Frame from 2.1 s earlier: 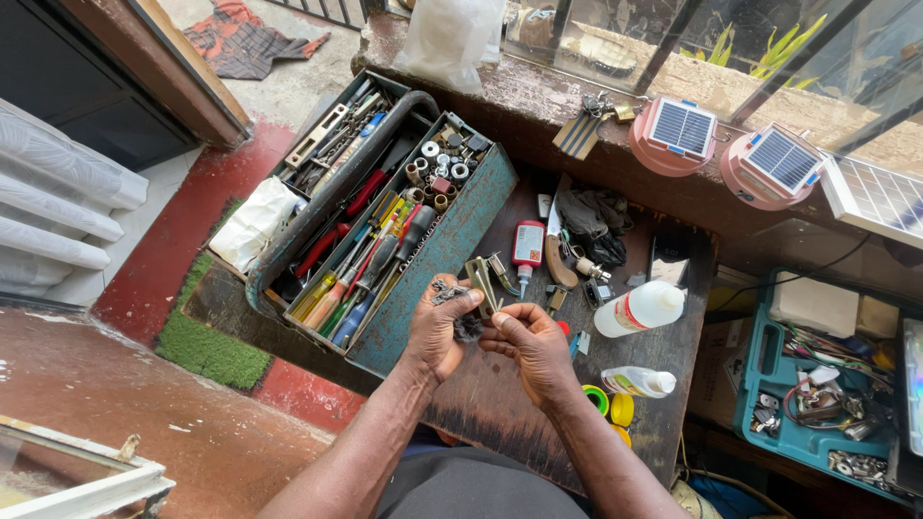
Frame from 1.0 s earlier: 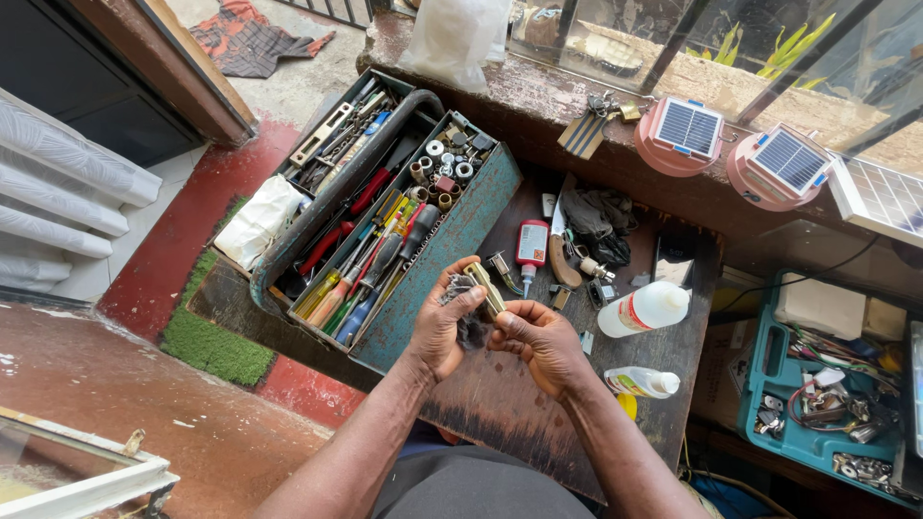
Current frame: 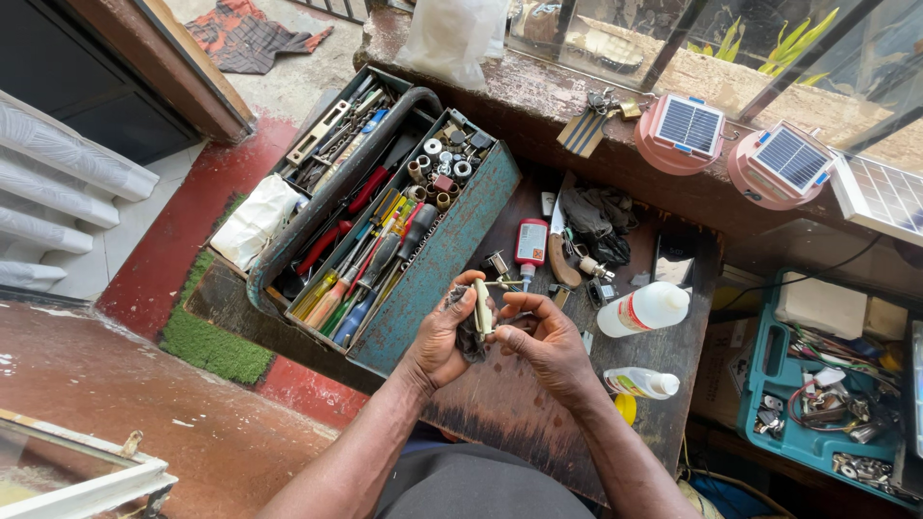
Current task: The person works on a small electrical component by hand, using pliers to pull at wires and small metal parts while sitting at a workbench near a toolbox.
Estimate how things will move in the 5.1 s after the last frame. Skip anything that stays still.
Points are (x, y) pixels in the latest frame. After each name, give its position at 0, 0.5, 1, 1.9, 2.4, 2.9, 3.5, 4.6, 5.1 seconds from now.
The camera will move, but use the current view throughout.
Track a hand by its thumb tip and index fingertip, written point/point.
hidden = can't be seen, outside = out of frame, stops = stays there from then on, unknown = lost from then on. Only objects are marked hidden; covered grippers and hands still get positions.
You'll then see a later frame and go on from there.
small grey cleaning rag: (467, 332) (457, 335) (467, 345) (463, 334) (462, 329) (460, 324) (461, 321) (456, 318) (367, 291)
brass-coloured plate component with two long screws: (483, 307) (472, 321) (485, 329) (481, 322) (480, 319) (479, 319) (479, 314) (471, 316) (382, 292)
left hand: (468, 288)/(482, 274) (459, 297)/(482, 287) (483, 306)/(498, 304) (476, 299)/(485, 307) (479, 296)/(485, 305) (474, 294)/(480, 301) (473, 294)/(482, 300) (465, 293)/(469, 296) (370, 269)/(368, 263)
right hand: (505, 331)/(506, 303) (523, 306)/(538, 251) (502, 312)/(500, 306) (523, 326)/(513, 295) (546, 325)/(523, 295) (542, 325)/(522, 306) (521, 328)/(519, 302) (499, 338)/(505, 310) (420, 316)/(422, 304)

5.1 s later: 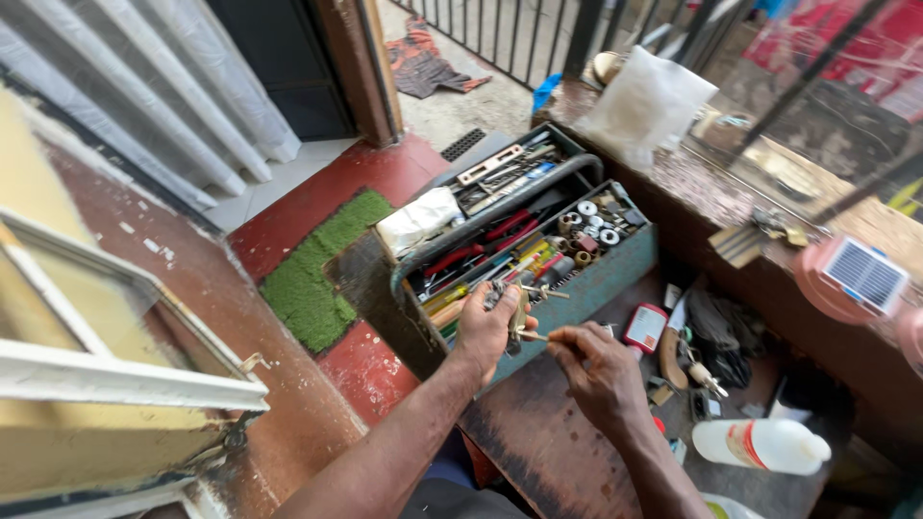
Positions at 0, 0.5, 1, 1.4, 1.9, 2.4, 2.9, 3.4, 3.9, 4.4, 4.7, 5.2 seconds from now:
small grey cleaning rag: (500, 308) (405, 281) (364, 269) (374, 278) (407, 292) (434, 256) (576, 343) (601, 300) (589, 268) (583, 288) (591, 290) (582, 279)
brass-coloured plate component with two long screws: (519, 314) (461, 257) hidden hidden hidden hidden hidden hidden hidden hidden hidden hidden
black power socket with silver plate: (599, 333) (599, 333) (599, 333) (599, 333) (599, 333) (599, 331) (598, 330) (599, 331) (592, 309) (594, 310) (595, 311) (590, 289)
left hand: (513, 290)/(508, 284) (410, 251)/(419, 253) (375, 252)/(381, 257) (388, 265)/(392, 271) (413, 297)/(420, 283) (455, 249)/(458, 248) (573, 339)/(595, 323) (594, 310)/(612, 283) (590, 292)/(607, 268) (591, 304)/(578, 295) (595, 306)/(597, 276) (579, 291)/(587, 265)
right hand: (554, 349)/(556, 338) (481, 254)/(483, 252) (438, 274)/(436, 275) (456, 287)/(460, 287) (446, 270)/(447, 263) (567, 266)/(568, 254) (594, 344)/(612, 333) (595, 342)/(603, 323) (590, 313)/(574, 304) (576, 325)/(573, 315) (601, 321)/(584, 313) (589, 303)/(578, 295)

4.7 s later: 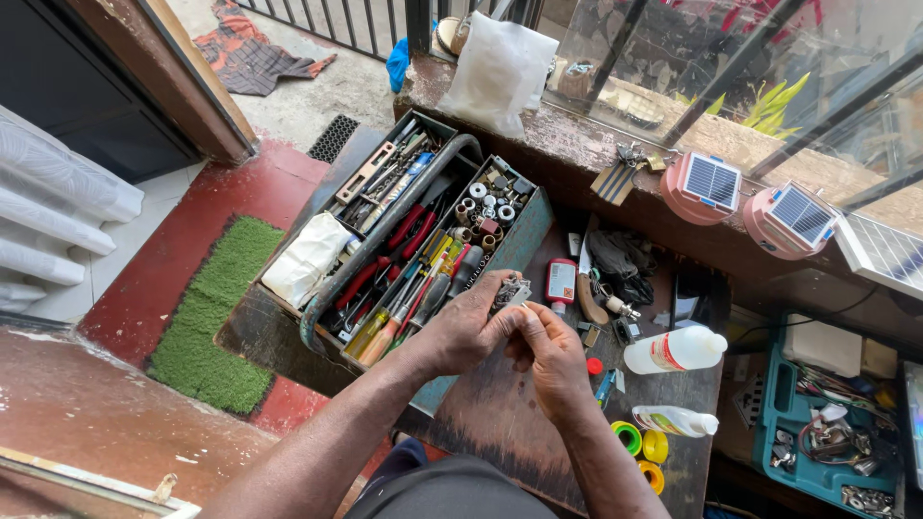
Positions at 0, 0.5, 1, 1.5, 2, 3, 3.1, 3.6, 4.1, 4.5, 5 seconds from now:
small grey cleaning rag: (511, 293) (499, 289) (490, 243) (476, 238) (466, 246) hidden hidden (465, 255) (447, 275) (455, 271) (446, 257)
black power socket with silver plate: (519, 300) (509, 280) (489, 259) (472, 256) (468, 261) (459, 234) (470, 224) (472, 229) (465, 236) (464, 246) (454, 248)
left hand: (519, 311)/(512, 274) (500, 302)/(499, 273) (476, 252)/(491, 249) (464, 241)/(475, 252) (456, 231)/(480, 245) (439, 219)/(466, 245) (456, 237)/(478, 260) (458, 245)/(459, 230) (441, 239)/(455, 234) (451, 248)/(473, 235) (437, 240)/(455, 230)
right hand: (528, 314)/(510, 309) (511, 297)/(499, 290) (501, 278)/(492, 268) (493, 274)/(478, 268) (488, 271)/(471, 267) (454, 256)/(462, 249) (471, 248)/(480, 245) (504, 244)/(487, 237) (479, 259)/(470, 242) (480, 274)/(470, 256) (470, 260)/(460, 267)

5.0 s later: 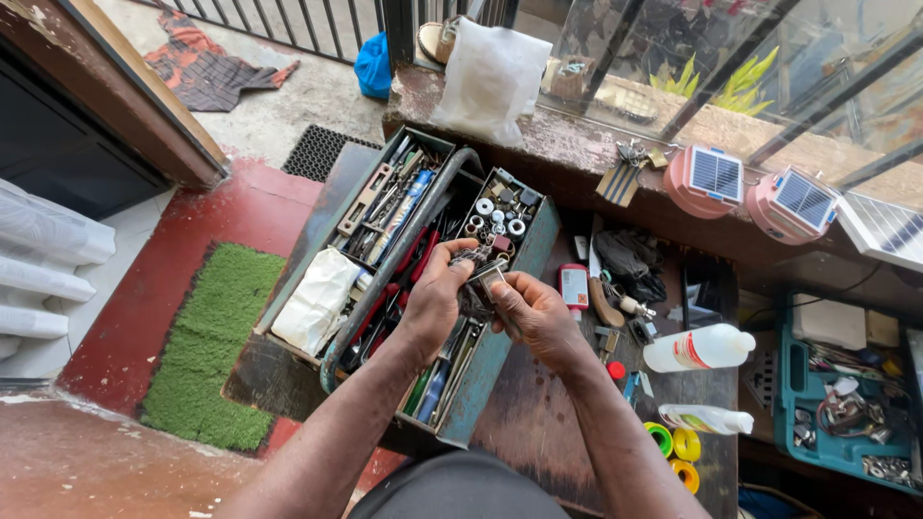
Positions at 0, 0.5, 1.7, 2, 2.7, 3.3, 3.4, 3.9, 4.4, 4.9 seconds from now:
small grey cleaning rag: (475, 285) (504, 301) (496, 310) (493, 283) (412, 311) hidden hidden hidden hidden hidden
black power socket with silver plate: (490, 281) (523, 278) (509, 281) (501, 272) (484, 253) (448, 234) (450, 236) hidden hidden hidden
left hand: (465, 269)/(479, 256) (498, 291)/(510, 259) (497, 293)/(510, 248) (494, 280)/(510, 274) (410, 258)/(427, 287) (430, 253)/(434, 248) (434, 256)/(434, 250) (431, 275)/(433, 264) (445, 253)/(453, 246) (467, 230)/(451, 218)
right hand: (501, 287)/(489, 294) (538, 278)/(512, 273) (514, 286)/(506, 287) (494, 299)/(486, 300) (480, 264)/(487, 249) (454, 228)/(469, 215) (456, 218)/(472, 219) (471, 204)/(467, 210) (484, 193)/(478, 200) (495, 187)/(479, 178)

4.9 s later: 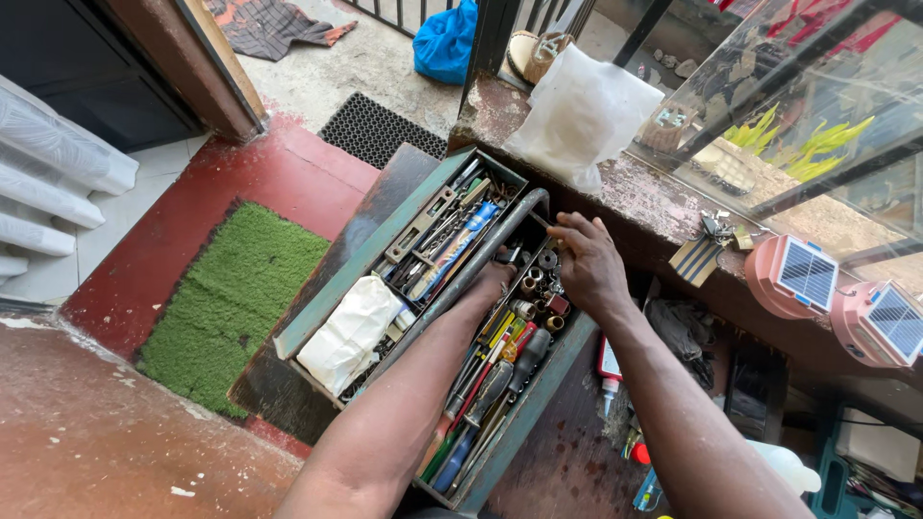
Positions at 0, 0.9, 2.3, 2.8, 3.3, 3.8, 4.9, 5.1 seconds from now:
small grey cleaning rag: hidden hidden (718, 487) (695, 497) (729, 481) (714, 483) (696, 462) (699, 467)
black power socket with silver plate: hidden hidden (667, 430) (690, 473) (666, 449) (646, 428) (657, 425) (657, 400)
left hand: (515, 271)/(499, 253) (535, 330)/(548, 309) (673, 420)/(678, 418) (688, 469)/(709, 466) (686, 449)/(669, 454) (661, 418)/(645, 420) (661, 393)/(664, 404) (660, 374)/(671, 391)
right hand: (565, 244)/(549, 230) (632, 406)/(632, 397) (726, 505)/(721, 474) (737, 479)/(700, 464) (729, 484)/(717, 465) (720, 484)/(716, 474) (710, 444)/(697, 443) (723, 447)/(705, 443)

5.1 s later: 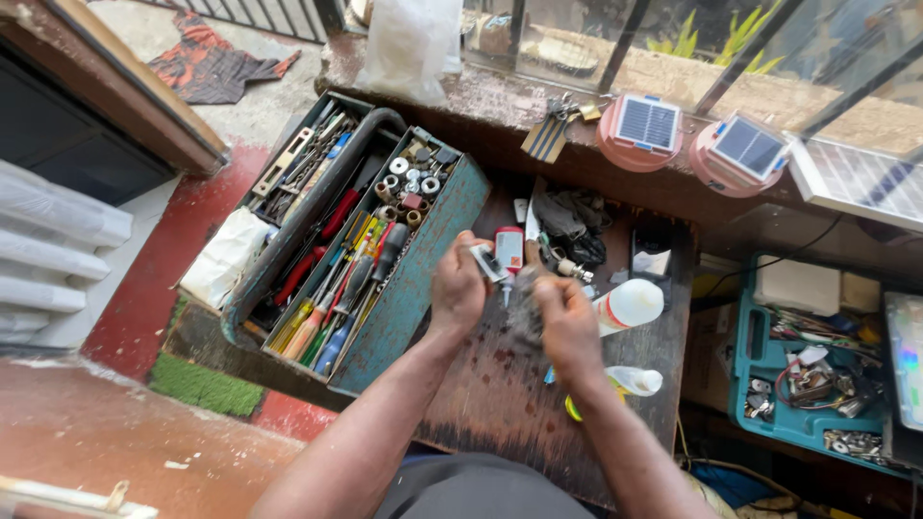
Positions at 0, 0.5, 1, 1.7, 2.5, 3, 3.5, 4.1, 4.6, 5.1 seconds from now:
small grey cleaning rag: (524, 310) (545, 281) (513, 298) (501, 298) (510, 312) (545, 310) (504, 337) (523, 304) (516, 282) (498, 317)
black power socket with silver plate: (487, 264) (513, 274) (506, 284) (507, 287) (508, 291) (514, 280) (495, 271) (512, 267) (500, 272) (489, 277)
left hand: (467, 233)/(495, 252) (490, 256)/(525, 269) (491, 260)/(511, 279) (479, 249)/(511, 255) (495, 264)/(524, 278) (478, 238)/(515, 256) (463, 231)/(507, 245) (484, 237)/(523, 256) (500, 255)/(514, 270) (460, 239)/(494, 265)
right hand: (537, 287)/(530, 290) (563, 266)/(559, 261) (526, 280)/(532, 285) (507, 286)/(515, 287) (525, 290)/(530, 297) (564, 301)/(564, 301) (516, 322)/(516, 323) (539, 293)/(530, 284) (505, 266)/(518, 274) (503, 312)/(515, 315)

